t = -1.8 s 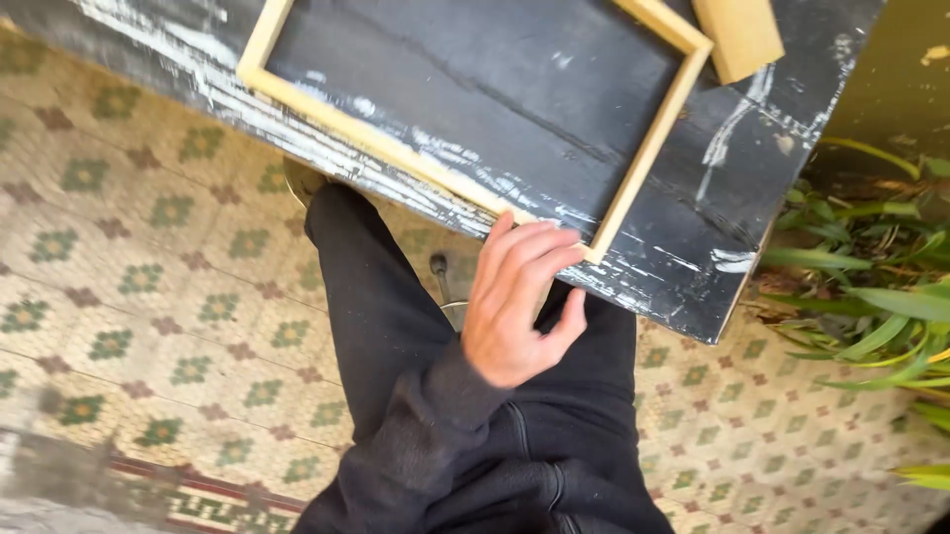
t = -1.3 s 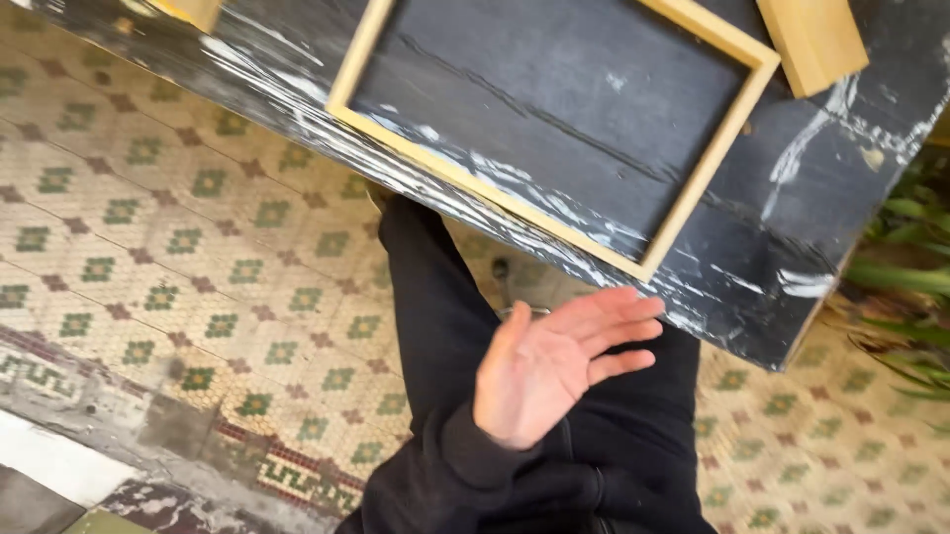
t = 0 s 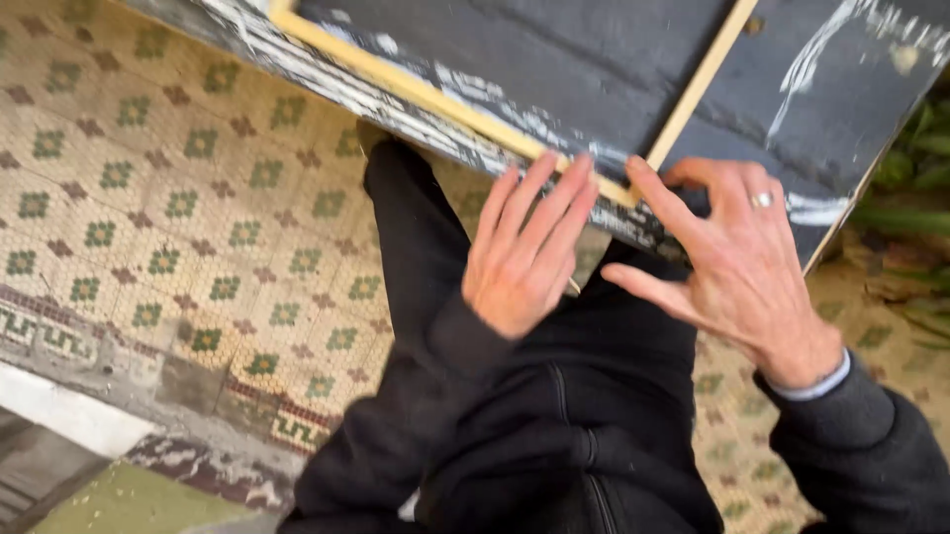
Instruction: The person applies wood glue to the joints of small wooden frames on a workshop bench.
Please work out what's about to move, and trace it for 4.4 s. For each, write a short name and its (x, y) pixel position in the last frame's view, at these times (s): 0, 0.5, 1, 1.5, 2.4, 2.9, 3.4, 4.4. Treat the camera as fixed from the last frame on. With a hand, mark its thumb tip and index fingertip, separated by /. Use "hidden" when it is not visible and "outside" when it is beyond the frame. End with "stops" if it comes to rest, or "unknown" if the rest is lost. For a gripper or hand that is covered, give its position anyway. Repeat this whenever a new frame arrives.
light wooden rectangular frame: (527, 37) (527, 37) (542, 9) (505, 150) (483, 174) (492, 174) (500, 181) (475, 179)
left hand: (566, 245)/(593, 188) (567, 222)/(603, 159) (595, 185)/(628, 149) (689, 301)/(715, 283) (686, 305)/(709, 295) (685, 304)/(703, 293) (690, 303)/(702, 293) (658, 295)/(664, 287)
right hand: (611, 281)/(644, 170) (654, 324)/(673, 239) (685, 285)/(715, 197) (689, 458)/(858, 243) (799, 514)/(780, 278) (765, 525)/(760, 310) (714, 487)/(755, 296) (788, 464)/(778, 271)

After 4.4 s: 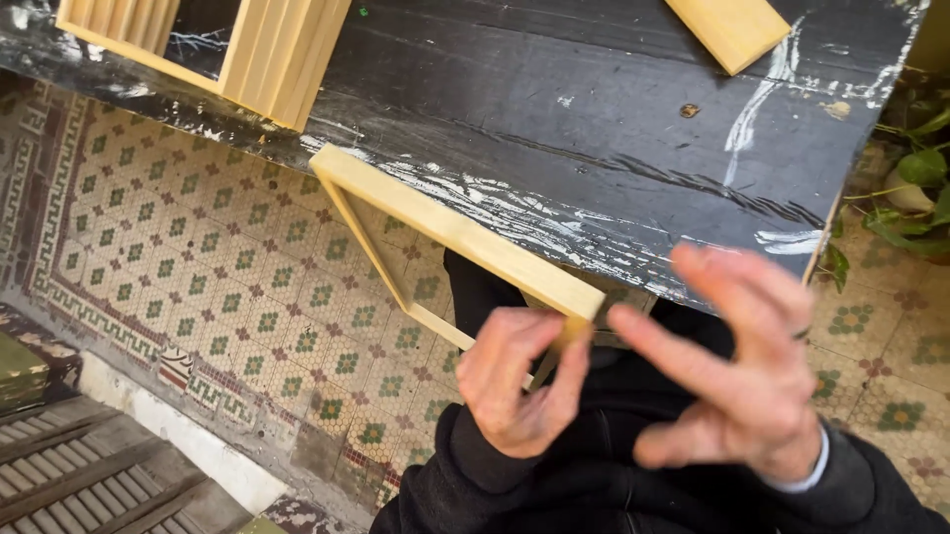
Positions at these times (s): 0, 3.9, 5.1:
light wooden rectangular frame: (453, 260) (393, 302) (402, 299)
white glue bottle with brown nozzle: hidden (909, 227) outside
left hand: (579, 332)/(559, 321) (562, 316)/(531, 323) (545, 321)/(503, 327)
right hand: (631, 445)/(633, 304) outside/(937, 101) (692, 144)/(664, 40)

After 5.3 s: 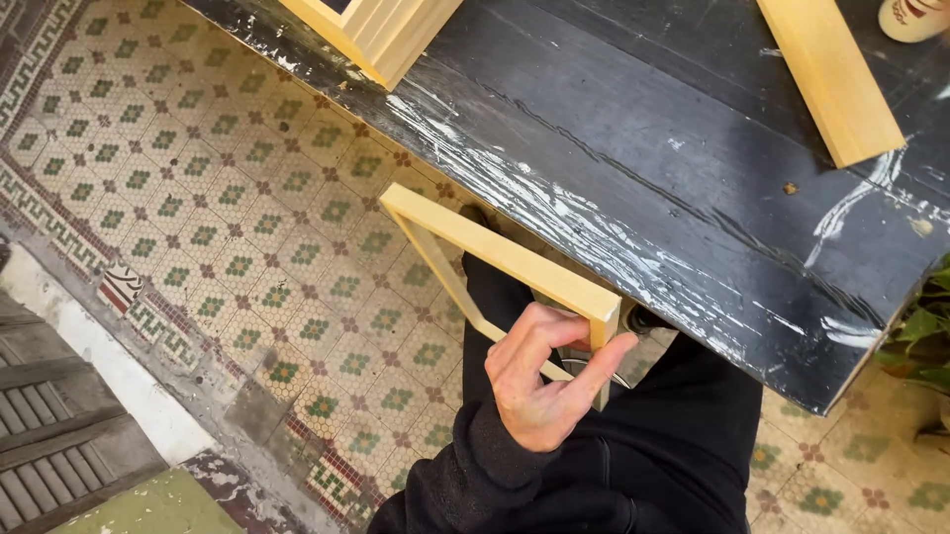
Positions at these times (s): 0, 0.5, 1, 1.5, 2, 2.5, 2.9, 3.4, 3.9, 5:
light wooden rectangular frame: (497, 277) (528, 268) (518, 280) (517, 275) (521, 272) (516, 273) (502, 288) (473, 322) (393, 313) (405, 298)
left hand: (625, 345)/(588, 335) (656, 363)/(623, 346) (663, 359)/(627, 346) (649, 355)/(627, 339) (658, 360)/(632, 342) (657, 363)/(618, 350) (632, 337)/(641, 314) (556, 395)/(522, 283) (594, 365)/(591, 321) (607, 372)/(610, 319)
right hand: (759, 234)/(760, 134) (644, 433)/(645, 318) (655, 477)/(692, 316) (620, 514)/(662, 331) (660, 511)/(756, 326) (670, 422)/(810, 308) (578, 367)/(676, 219) (593, 362)/(687, 271) (639, 467)/(763, 332) (745, 510)/(692, 302)

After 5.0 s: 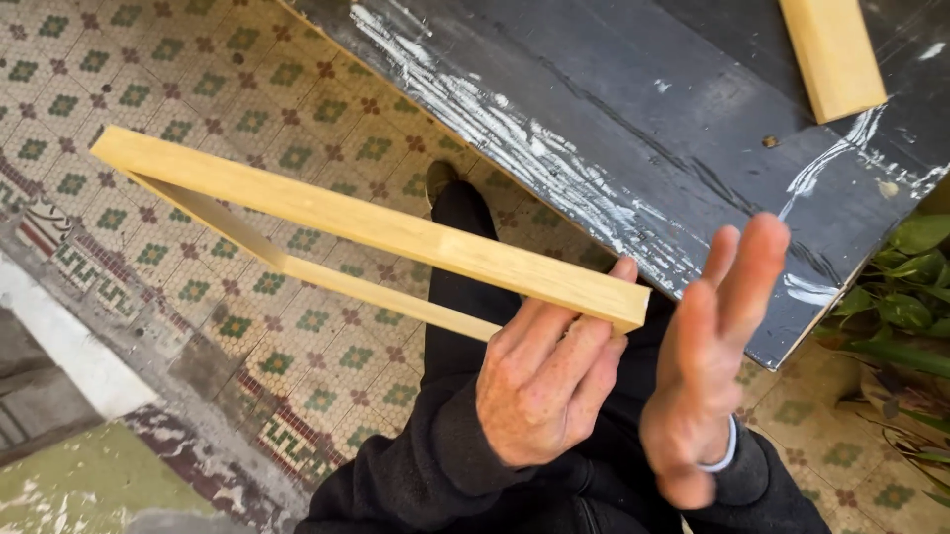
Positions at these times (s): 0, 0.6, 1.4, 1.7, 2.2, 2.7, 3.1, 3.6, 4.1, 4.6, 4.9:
light wooden rectangular frame: (386, 249) (389, 250) (406, 249) (404, 249) (418, 250) (426, 257) (430, 260) (447, 252) (476, 239) (495, 231) (471, 271)
left hand: (611, 340)/(624, 282) (617, 345)/(633, 289) (626, 354)/(643, 291) (624, 353)/(642, 291) (632, 358)/(649, 298) (629, 358)/(645, 304) (628, 358)/(641, 304) (626, 366)/(643, 311) (606, 355)/(624, 313) (594, 356)/(609, 309) (494, 296)/(494, 249)
right hand: (758, 488)/(720, 266) (736, 466)/(756, 276) (693, 503)/(807, 334) (625, 521)/(770, 376) (731, 476)/(794, 355) (659, 521)/(797, 337) (743, 439)/(845, 284) (668, 379)/(833, 197) (745, 304)/(769, 145) (601, 283)/(676, 131) (692, 259)/(685, 140)

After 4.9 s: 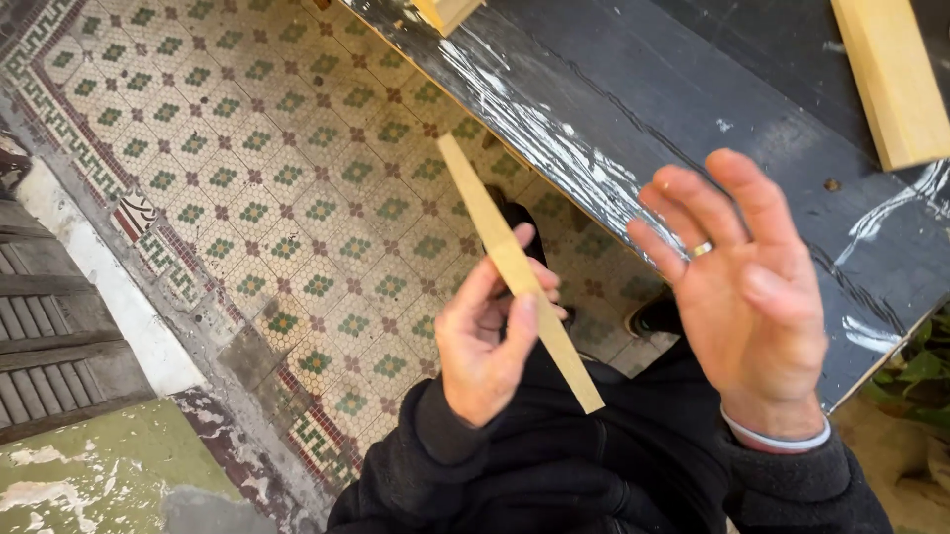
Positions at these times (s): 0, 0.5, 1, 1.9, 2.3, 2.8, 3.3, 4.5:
light wooden rectangular frame: (520, 274) (363, 235) (450, 275) (474, 269) (462, 271) (481, 271) (485, 271) (491, 267)
left hand: (539, 299)/(543, 257) (436, 250)/(441, 193) (599, 311)/(617, 284) (632, 338)/(650, 306) (632, 331)/(646, 299) (647, 345)/(661, 308) (647, 348)/(661, 316) (646, 347)/(665, 320)
right hand: (734, 274)/(734, 167) (753, 337)/(705, 240) (708, 490)/(718, 301) (876, 492)/(832, 282) (904, 415)/(782, 253) (751, 455)/(685, 307) (712, 481)/(664, 327) (782, 508)/(693, 334)

